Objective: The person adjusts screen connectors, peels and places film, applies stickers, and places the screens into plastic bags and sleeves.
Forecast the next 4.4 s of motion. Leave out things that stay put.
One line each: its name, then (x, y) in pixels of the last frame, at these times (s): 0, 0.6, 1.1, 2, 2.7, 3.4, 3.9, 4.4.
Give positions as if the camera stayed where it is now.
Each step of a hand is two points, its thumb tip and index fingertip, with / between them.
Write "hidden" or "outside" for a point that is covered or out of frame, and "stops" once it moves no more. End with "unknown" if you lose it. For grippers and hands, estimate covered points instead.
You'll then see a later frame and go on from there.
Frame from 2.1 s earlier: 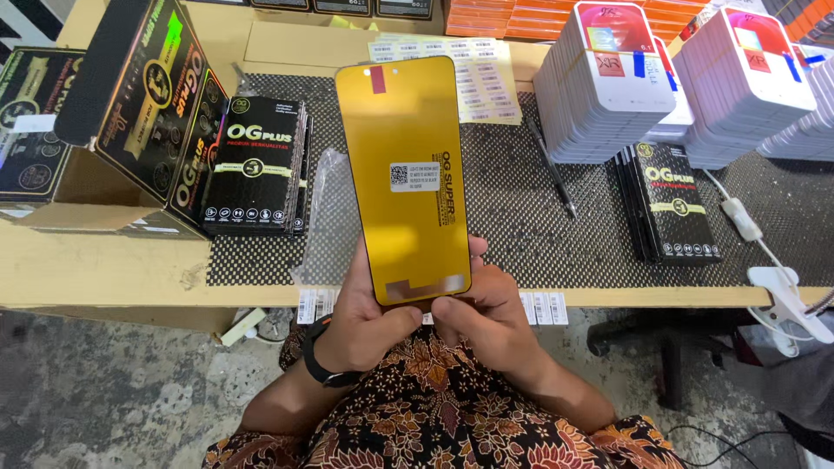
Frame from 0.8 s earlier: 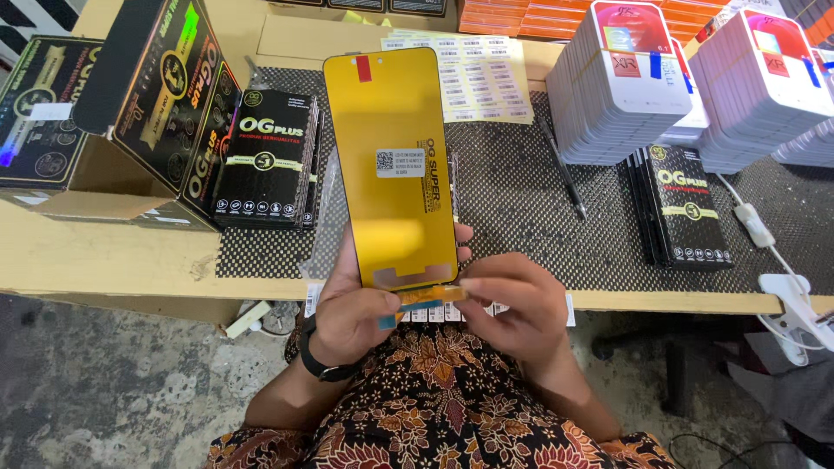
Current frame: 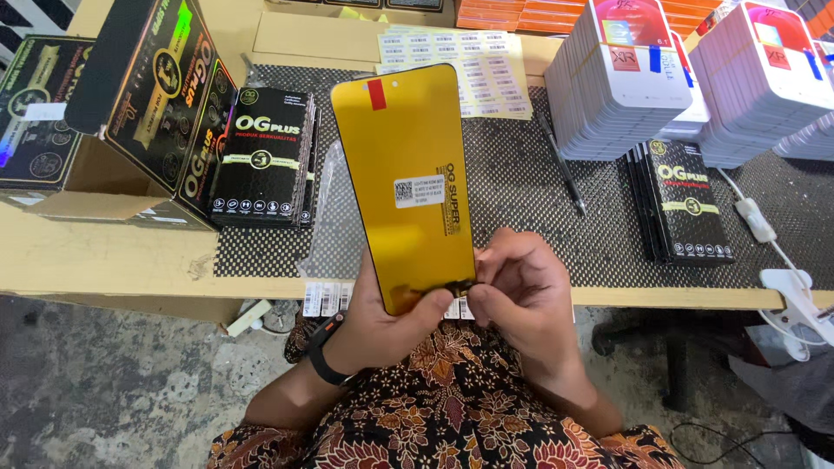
phone screen with yellow back: (405, 186) (400, 197) (404, 178) (400, 176) (419, 180) (538, 281) (562, 227) (531, 218)
clear OG Plus protective film: hidden hidden hidden hidden hidden hidden (562, 227) (531, 218)
left hand: (444, 297)/(423, 239) (463, 298)/(436, 248) (436, 281)/(418, 228) (440, 271)/(431, 209) (446, 273)/(420, 207) (453, 332)/(521, 263) (426, 260)/(464, 258) (452, 281)/(455, 259)
right hand: (471, 289)/(485, 263) (474, 283)/(486, 252) (475, 286)/(502, 246) (464, 281)/(496, 225) (479, 288)/(510, 225) (579, 244)/(578, 205) (616, 230)/(638, 221) (642, 212)/(644, 206)

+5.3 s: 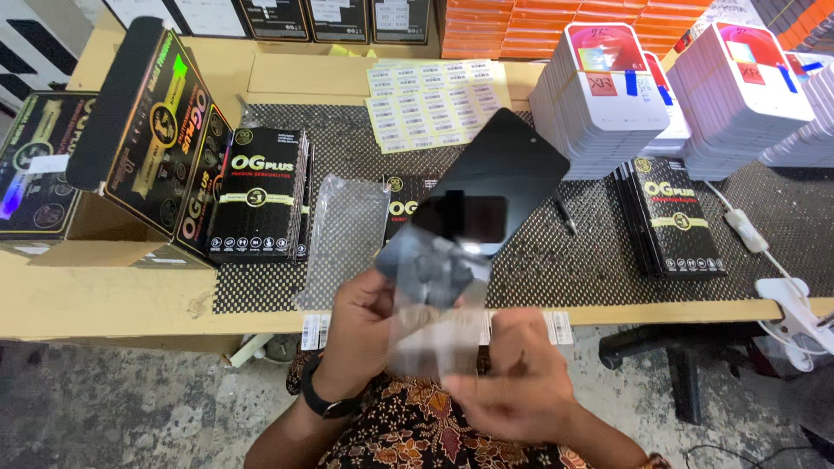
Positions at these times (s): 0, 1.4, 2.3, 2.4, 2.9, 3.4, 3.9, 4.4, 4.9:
phone screen with yellow back: (477, 198) (464, 277) (473, 276) (468, 276) (466, 297) (471, 306) (467, 272) (463, 265) (465, 272)
clear OG Plus protective film: (440, 306) (469, 374) (460, 373) (454, 373) (469, 403) (476, 409) (465, 367) (475, 316) (465, 274)
left hand: (437, 312)/(433, 281) (375, 330)/(351, 271) (373, 313)/(355, 256) (365, 310)/(347, 259) (360, 364)/(334, 320) (360, 374)/(342, 335) (368, 316)/(343, 260) (366, 307)/(360, 253) (364, 311)/(360, 252)
right hand: (453, 381)/(451, 386) (581, 352)/(576, 356) (583, 364)/(575, 373) (575, 367)/(567, 369) (587, 361)/(581, 371) (589, 364)/(591, 375) (587, 338)/(578, 341) (585, 310)/(577, 306) (576, 293)/(587, 270)

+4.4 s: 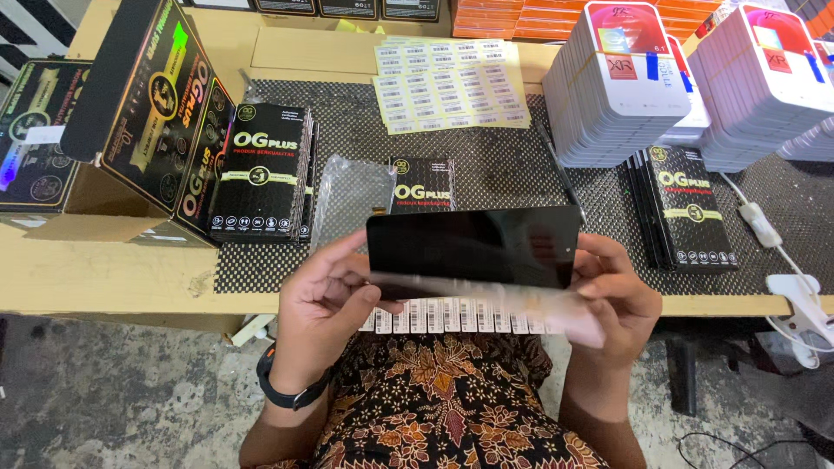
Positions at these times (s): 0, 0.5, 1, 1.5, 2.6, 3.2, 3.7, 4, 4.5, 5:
phone screen with yellow back: (472, 251) (473, 259) (471, 277) (471, 296) (483, 288) (488, 287) (481, 282) (477, 281) (469, 277) (433, 222)
clear OG Plus protective film: (482, 304) (473, 261) (471, 279) (471, 297) (483, 283) (492, 263) (485, 268) (481, 272) (471, 263) (433, 222)
left hand: (372, 291)/(367, 236) (370, 295)/(367, 235) (365, 301)/(379, 240) (368, 289)/(396, 245) (392, 269)/(402, 264) (397, 269)/(407, 261) (378, 256)/(381, 253) (363, 255)/(368, 250) (373, 257)/(385, 247) (352, 235)/(340, 235)
right hand: (595, 301)/(587, 296) (585, 283)/(597, 260) (571, 307)/(578, 297) (575, 338)/(578, 330) (590, 276)/(586, 275) (606, 243)/(610, 241) (621, 266)/(619, 263) (628, 274)/(624, 271) (613, 244)/(614, 241) (599, 266)/(599, 269)

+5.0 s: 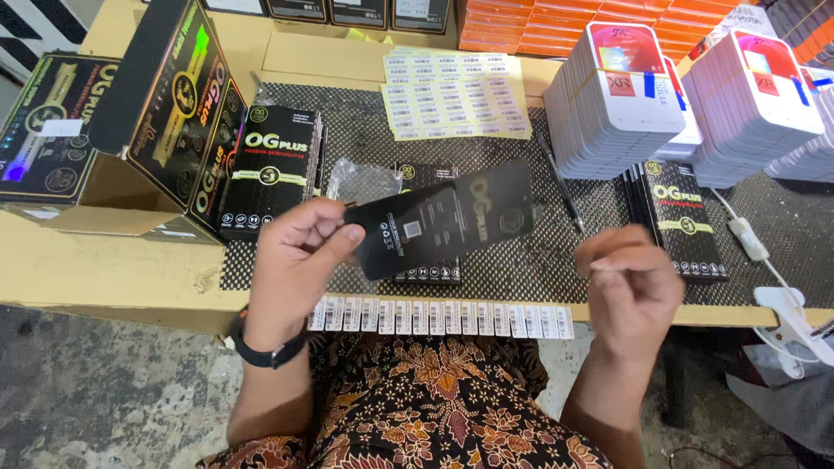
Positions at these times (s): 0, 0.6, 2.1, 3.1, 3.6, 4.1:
phone screen with yellow back: (440, 221) (486, 198) (511, 232) (515, 241) (488, 215) (397, 206)
clear OG Plus protective film: (440, 221) (486, 198) (511, 232) (515, 241) (488, 215) hidden
left hand: (360, 232)/(350, 231) (416, 262)/(407, 250) (470, 305)/(472, 261) (474, 313)/(477, 269) (464, 296)/(435, 221) (426, 269)/(444, 223)
right hand: (599, 268)/(599, 270) (464, 329)/(481, 210) (520, 248)/(503, 236) (580, 245)/(537, 231) (470, 291)/(465, 257) (426, 329)/(426, 282)

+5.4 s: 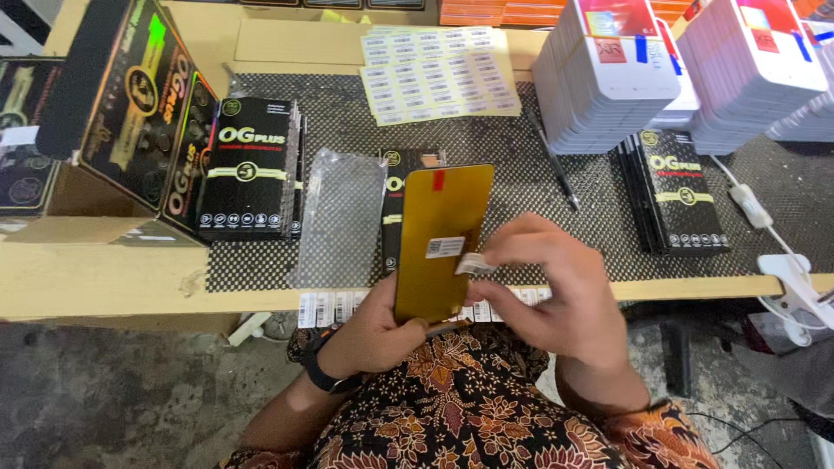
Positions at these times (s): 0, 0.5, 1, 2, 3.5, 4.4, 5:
phone screen with yellow back: (440, 244) (443, 246) (442, 252) (434, 253) (592, 232) (640, 222) (647, 163)
clear OG Plus protective film: hidden hidden hidden hidden (592, 232) (640, 222) (647, 163)
clear plastic bag: (339, 219) (339, 219) (339, 219) (339, 219) (340, 205) (375, 222) (376, 236)
white barcode sticker: (474, 264) (451, 232) (447, 228) (435, 227) hidden hidden hidden
left hand: (432, 317)/(464, 285) (436, 321)/(462, 294) (434, 322)/(469, 281) (436, 327)/(465, 276) (413, 276)/(398, 229) (368, 244)/(377, 182) (354, 221)/(376, 198)
right hand: (472, 291)/(489, 261) (440, 240)/(463, 229) (442, 239)/(493, 209) (517, 234)/(555, 171) (568, 263)/(588, 222) (616, 261)/(643, 216) (622, 204)/(655, 155)

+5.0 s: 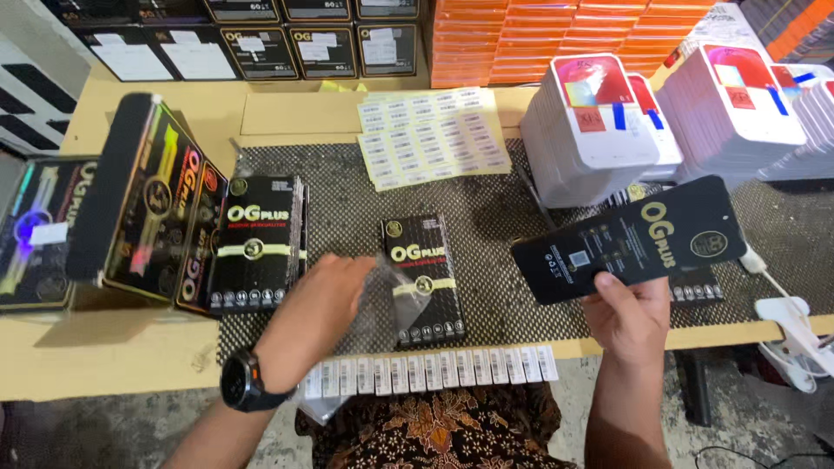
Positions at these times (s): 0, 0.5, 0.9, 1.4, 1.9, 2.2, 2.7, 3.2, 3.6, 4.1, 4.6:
phone screen with yellow back: (628, 241) (569, 215) (554, 240) (592, 224) (576, 239) (602, 226) (597, 228) (547, 169) (478, 148) (454, 153) (450, 210)
clear OG Plus protective film: (628, 241) (569, 215) (554, 240) (592, 224) (576, 239) (602, 226) (597, 228) (547, 169) (478, 148) (454, 153) (450, 210)
clear plastic bag: (378, 319) (371, 312) (375, 306) (377, 316) (375, 317) (370, 311) (379, 292) (419, 304) (442, 307) (445, 280) (434, 284)
left hand: (359, 299)/(379, 275) (356, 296)/(366, 256) (368, 292)/(377, 257) (362, 296)/(379, 266) (358, 297)/(375, 273) (359, 296)/(371, 268) (351, 282)/(363, 250) (420, 289)/(422, 254) (413, 293)/(411, 233) (423, 250)/(424, 224) (418, 250)/(410, 226)
right hand: (608, 279)/(635, 233) (561, 252)/(560, 223) (542, 264)/(544, 233) (562, 238)/(580, 204) (550, 254)/(566, 221) (577, 251)/(617, 214) (575, 269)/(605, 212) (534, 224)/(541, 172) (482, 209)/(459, 183) (464, 207)/(441, 165) (465, 275)/(449, 235)

